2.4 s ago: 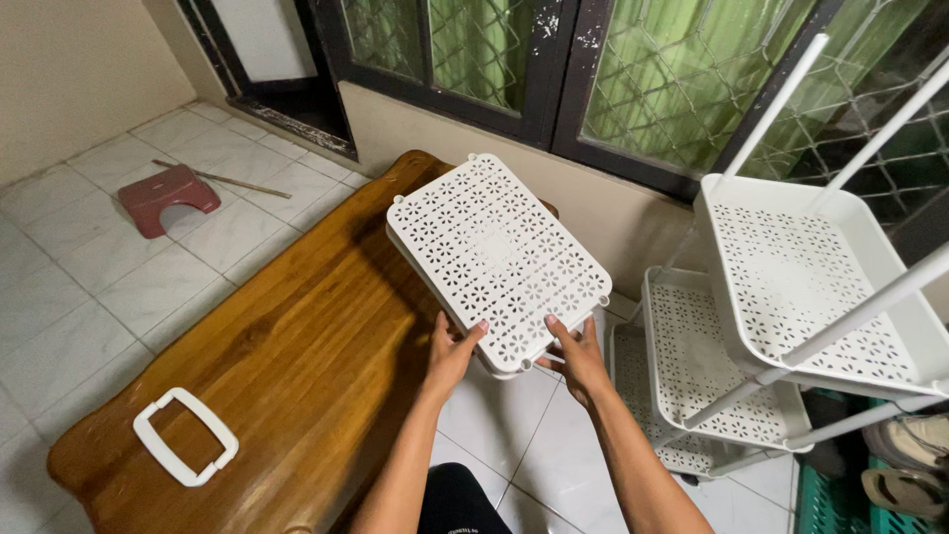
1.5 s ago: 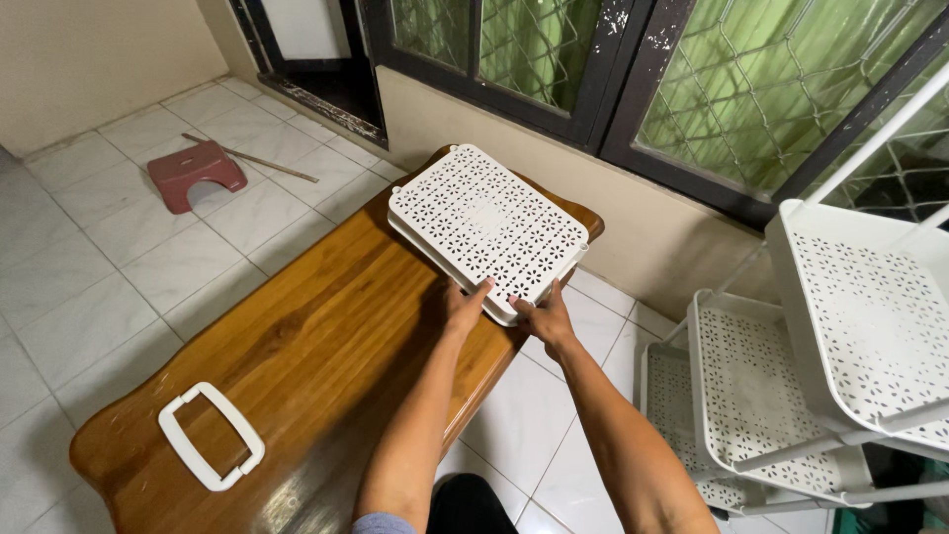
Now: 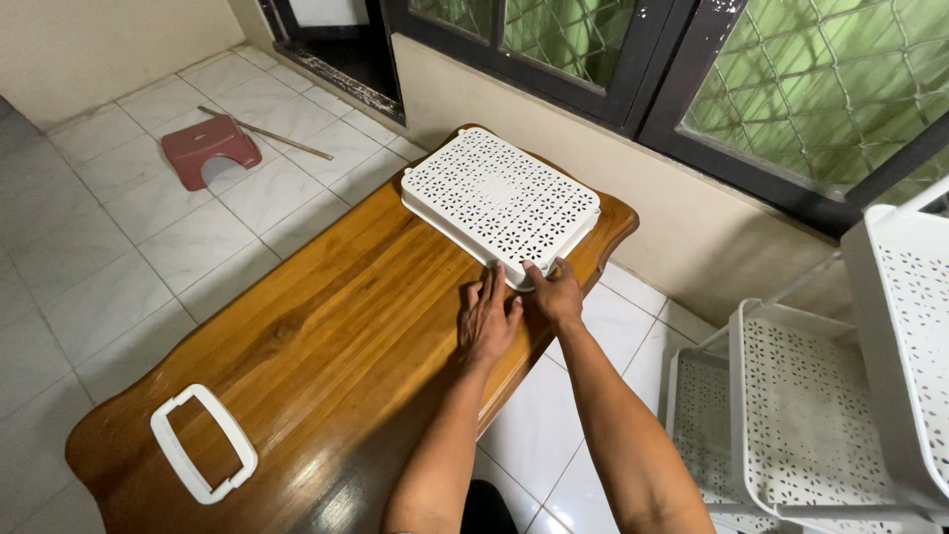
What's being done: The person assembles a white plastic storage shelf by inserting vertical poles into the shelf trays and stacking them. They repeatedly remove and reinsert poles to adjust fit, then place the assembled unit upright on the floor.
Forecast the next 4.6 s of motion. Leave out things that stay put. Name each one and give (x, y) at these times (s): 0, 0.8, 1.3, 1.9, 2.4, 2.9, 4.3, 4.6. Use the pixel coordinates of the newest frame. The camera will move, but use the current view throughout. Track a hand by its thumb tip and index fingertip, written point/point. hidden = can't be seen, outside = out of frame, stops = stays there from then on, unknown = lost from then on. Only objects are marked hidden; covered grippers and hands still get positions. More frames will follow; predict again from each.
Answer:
white tiered plastic shelf cart: (845, 408) (845, 408) (845, 408) (873, 415) (816, 395) (791, 391) (794, 392) (785, 390)
white plastic pole: outside outside outside outside outside outside outside (917, 340)
left hand: (520, 303)/(497, 262) (501, 297)/(491, 268) (482, 290)/(480, 288) outside (870, 457)/(854, 430) (837, 452)/(833, 425) (837, 446)/(838, 420) (823, 436)/(825, 412)
right hand: (525, 265)/(562, 259) (535, 329)/(540, 302) (654, 448)/(677, 418) outside (937, 497)/outside (891, 494)/(926, 489) (947, 481)/outside (908, 408)/(909, 366)

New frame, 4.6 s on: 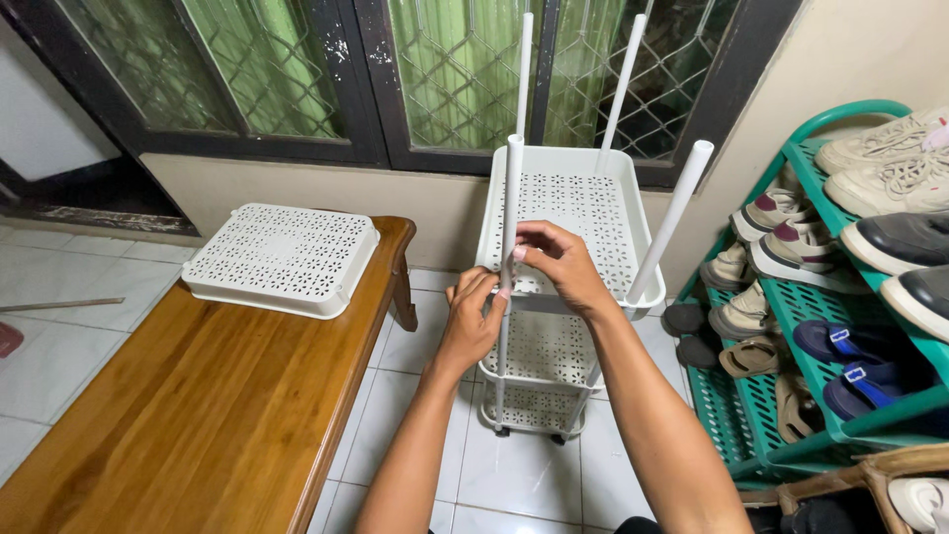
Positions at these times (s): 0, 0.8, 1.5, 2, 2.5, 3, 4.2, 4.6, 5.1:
white plastic pole: (512, 212) (511, 210) (511, 214) (508, 210) (512, 214) (516, 209) (546, 202) (535, 230) (457, 277)
left hand: (506, 294)/(504, 280) (507, 294)/(504, 284) (506, 296)/(502, 282) (511, 293)/(504, 282) (506, 289)/(503, 260) (514, 283)/(510, 262) (519, 289)/(514, 263) (496, 266)/(498, 245) (460, 275)/(458, 255)
right hand: (519, 251)/(514, 228) (511, 225)/(507, 209) (498, 209)/(501, 234) (524, 193)/(508, 238) (526, 190)/(501, 227) (537, 180)/(516, 224) (533, 251)/(524, 230) (535, 278)/(521, 257) (486, 355)/(479, 335)

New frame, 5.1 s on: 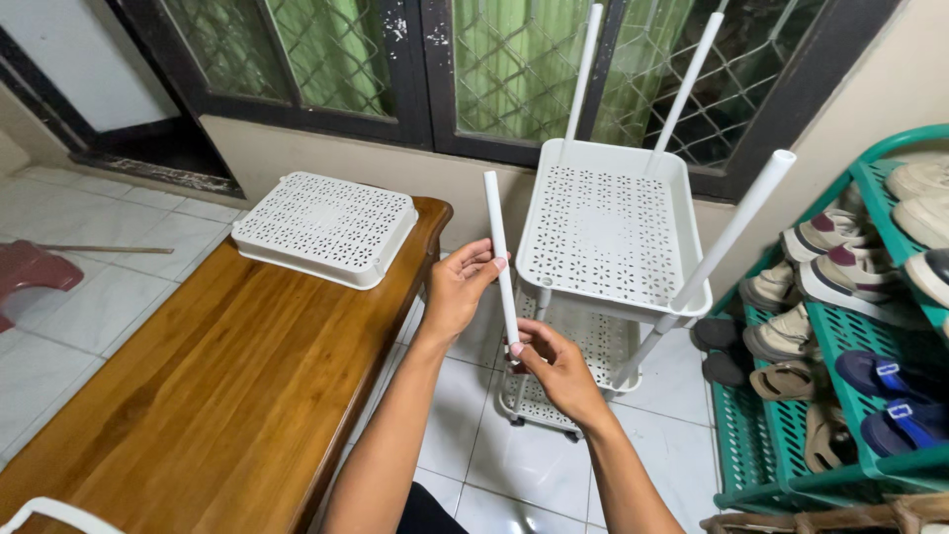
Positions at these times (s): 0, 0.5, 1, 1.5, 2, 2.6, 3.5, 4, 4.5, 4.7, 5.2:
white plastic pole: (503, 264) (311, 297) (105, 423) (35, 506) (21, 527) (26, 528) (53, 514) (53, 514) hidden hidden hidden
left hand: (500, 263)/(499, 244) (343, 308)/(326, 279) (180, 425)/(132, 400) (136, 501)/(98, 486) (135, 511)/(103, 494) (131, 514)/(101, 495) (282, 382)/(258, 353) (548, 293)/(547, 262) (655, 270)/(654, 253) (646, 271)/(641, 257) (662, 268)/(662, 254)
right hand: (516, 346)/(510, 325) (376, 367)/(370, 350) (230, 447)/(224, 437) (179, 505)/(169, 495) (154, 520)/(148, 505) (154, 530)/(142, 512) (342, 347)/(341, 329) (593, 292)/(598, 273) (685, 295)/(707, 284) (683, 298)/(705, 286) (682, 295)/(701, 290)

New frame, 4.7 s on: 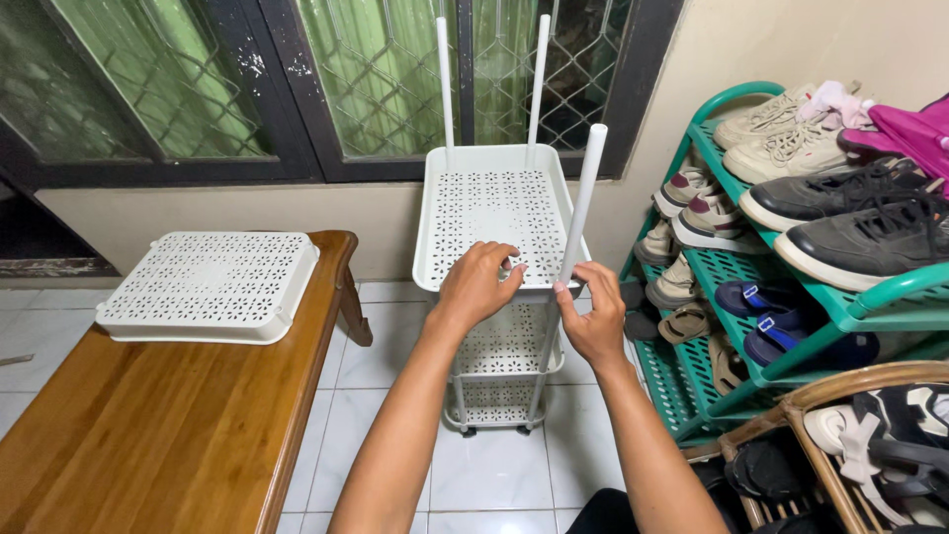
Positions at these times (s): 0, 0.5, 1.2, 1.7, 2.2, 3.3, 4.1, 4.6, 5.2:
white plastic pole: (581, 203) (581, 203) (578, 204) (580, 205) (585, 205) (583, 199) (587, 193) (573, 192) (547, 200)
left hand: (521, 269)/(515, 256) (531, 264)/(530, 250) (566, 253)/(580, 240) (570, 259)/(579, 243) (569, 259)/(581, 246) (566, 259)/(569, 234) (567, 258)/(573, 236) (565, 253)/(568, 222) (529, 263)/(536, 226)
right hand: (558, 286)/(574, 271) (557, 284)/(572, 276) (558, 285)/(568, 275) (560, 288)/(568, 276) (559, 288)/(565, 277) (559, 281)/(567, 267) (561, 283)/(572, 262) (566, 286)/(570, 267) (544, 300)/(539, 282)

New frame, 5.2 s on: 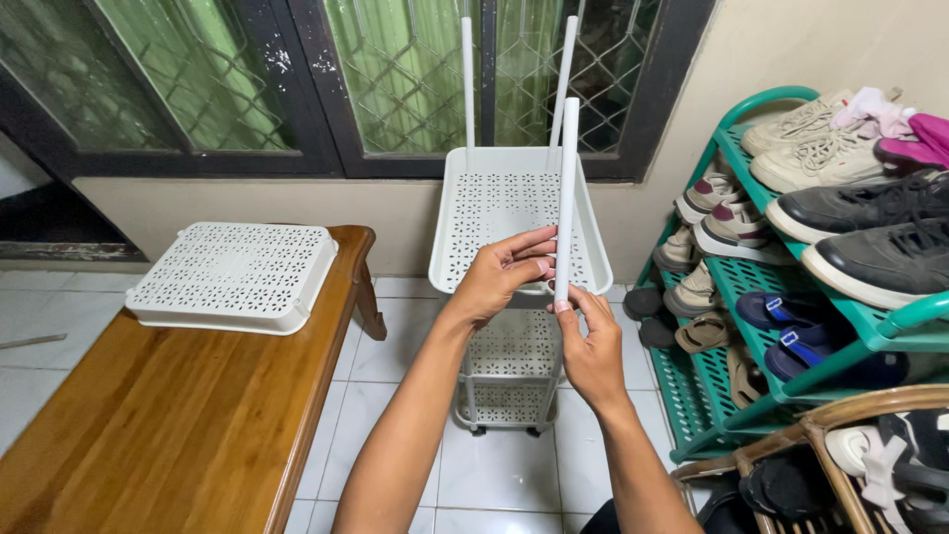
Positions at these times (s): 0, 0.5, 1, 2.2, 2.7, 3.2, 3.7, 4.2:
white plastic pole: (566, 203) (437, 223) (192, 336) outside outside outside outside hidden
left hand: (546, 266)/(554, 230) (429, 291)/(440, 252) (248, 353)/(239, 335) outside outside outside (172, 466)/(155, 452) (427, 303)/(418, 272)
right hand: (560, 304)/(556, 286) (464, 316)/(449, 303) (280, 396)/(272, 390) outside outside outside (256, 394)/(254, 382) (485, 282)/(487, 269)

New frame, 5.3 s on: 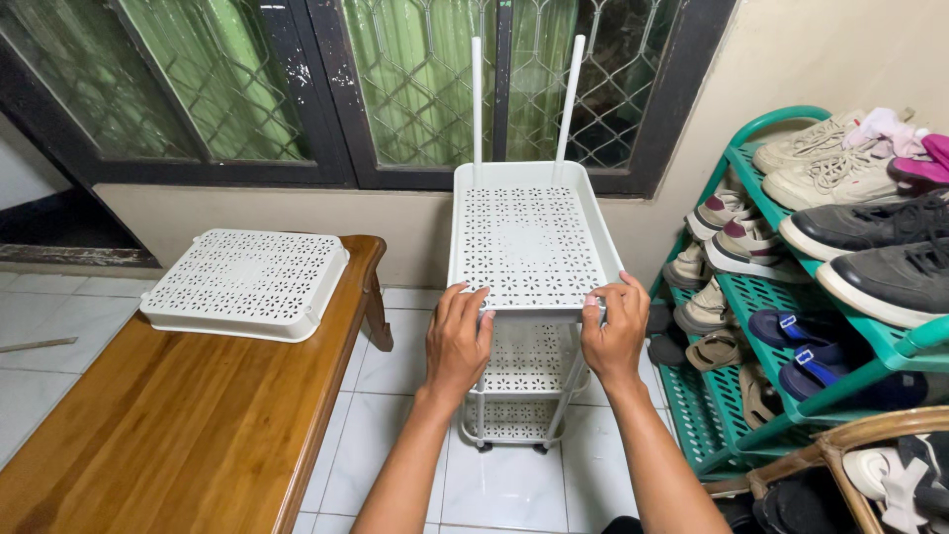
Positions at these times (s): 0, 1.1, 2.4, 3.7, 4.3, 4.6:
white tiered plastic shelf cart: (528, 297) (535, 300) (545, 297) (543, 295) (556, 290) (546, 289)
left hand: (488, 314)/(484, 290) (512, 327)/(495, 271) (543, 323)/(532, 281) (459, 289)/(431, 241) (504, 311)/(466, 260) (536, 339)/(517, 307)
right hand: (589, 299)/(591, 295) (614, 291)/(658, 274) (670, 270)/(660, 243) (533, 329)/(551, 294) (564, 299)/(582, 278) (611, 265)/(616, 263)

